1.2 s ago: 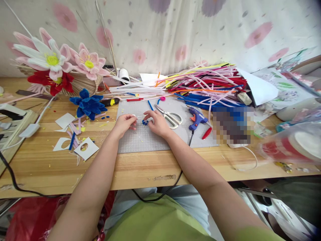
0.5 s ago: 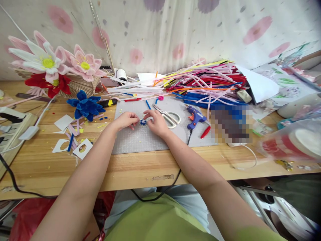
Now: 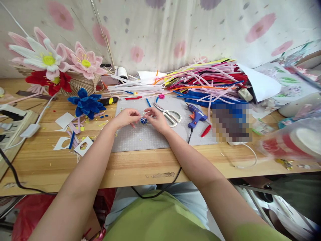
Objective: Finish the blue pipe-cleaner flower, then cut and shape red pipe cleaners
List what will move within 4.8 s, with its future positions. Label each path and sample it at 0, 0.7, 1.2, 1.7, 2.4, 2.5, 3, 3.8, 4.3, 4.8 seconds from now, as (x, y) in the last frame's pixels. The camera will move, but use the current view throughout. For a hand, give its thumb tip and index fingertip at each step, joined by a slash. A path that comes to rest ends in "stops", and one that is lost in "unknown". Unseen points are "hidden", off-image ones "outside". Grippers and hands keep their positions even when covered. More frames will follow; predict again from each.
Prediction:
right hand: (144, 116)/(143, 112) (144, 117)/(144, 114) (144, 117)/(143, 113) (143, 119)/(142, 114) (148, 117)/(144, 113) (148, 117)/(144, 112) (144, 120)/(141, 114) (142, 121)/(141, 116) (148, 121)/(144, 116) (155, 107)/(154, 109)

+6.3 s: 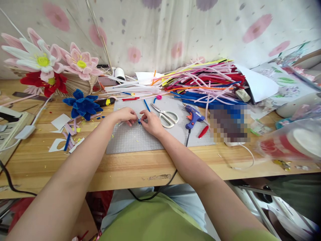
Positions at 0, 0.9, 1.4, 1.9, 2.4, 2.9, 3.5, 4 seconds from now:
left hand: (137, 122)/(137, 121) (136, 122)/(140, 112) (138, 123)/(139, 111) (138, 124)/(140, 112) (137, 124)/(139, 112) (130, 123)/(135, 113) (135, 123)/(137, 114) (136, 123)/(137, 114)

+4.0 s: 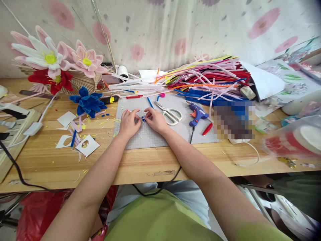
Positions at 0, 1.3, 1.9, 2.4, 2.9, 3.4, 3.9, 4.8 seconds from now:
left hand: (140, 120)/(141, 111) (136, 119)/(138, 108) (135, 118)/(139, 107) (137, 120)/(142, 107) (137, 121)/(141, 106) (138, 122)/(141, 103) stops

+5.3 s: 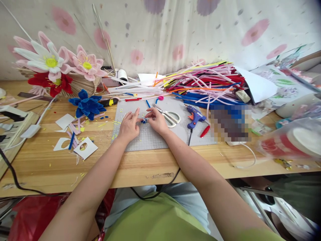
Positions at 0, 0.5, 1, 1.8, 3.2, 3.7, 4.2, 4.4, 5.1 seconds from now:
left hand: (135, 125)/(140, 105) (136, 126)/(143, 107) (137, 126)/(145, 108) (136, 127)/(144, 108) (137, 127)/(144, 110) (135, 126)/(142, 108) (124, 113)/(120, 103) (119, 112)/(116, 104) (128, 117)/(132, 110)
right hand: (151, 120)/(146, 112) (154, 118)/(151, 107) (150, 122)/(144, 114) (153, 120)/(149, 113) (152, 116)/(150, 109) (159, 113)/(156, 107) (157, 105)/(155, 106) (160, 107)/(158, 105) (171, 113)/(176, 116)

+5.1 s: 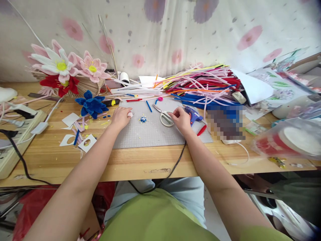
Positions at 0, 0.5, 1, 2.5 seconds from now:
blue hot glue gun: (193, 114) (192, 113) (190, 108) (157, 115)
right hand: (169, 113)/(174, 116) (191, 114)/(197, 114) (186, 113)/(198, 107) (153, 118)/(157, 125)

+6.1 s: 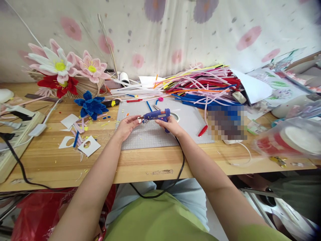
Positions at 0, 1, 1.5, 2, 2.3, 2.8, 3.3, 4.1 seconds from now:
left hand: (140, 120)/(140, 117) (142, 120)/(145, 109) (142, 122)/(147, 110) (143, 122)/(149, 113) (144, 121)/(149, 114) (143, 122)/(148, 116) (143, 122)/(149, 114) (136, 123)/(144, 110)

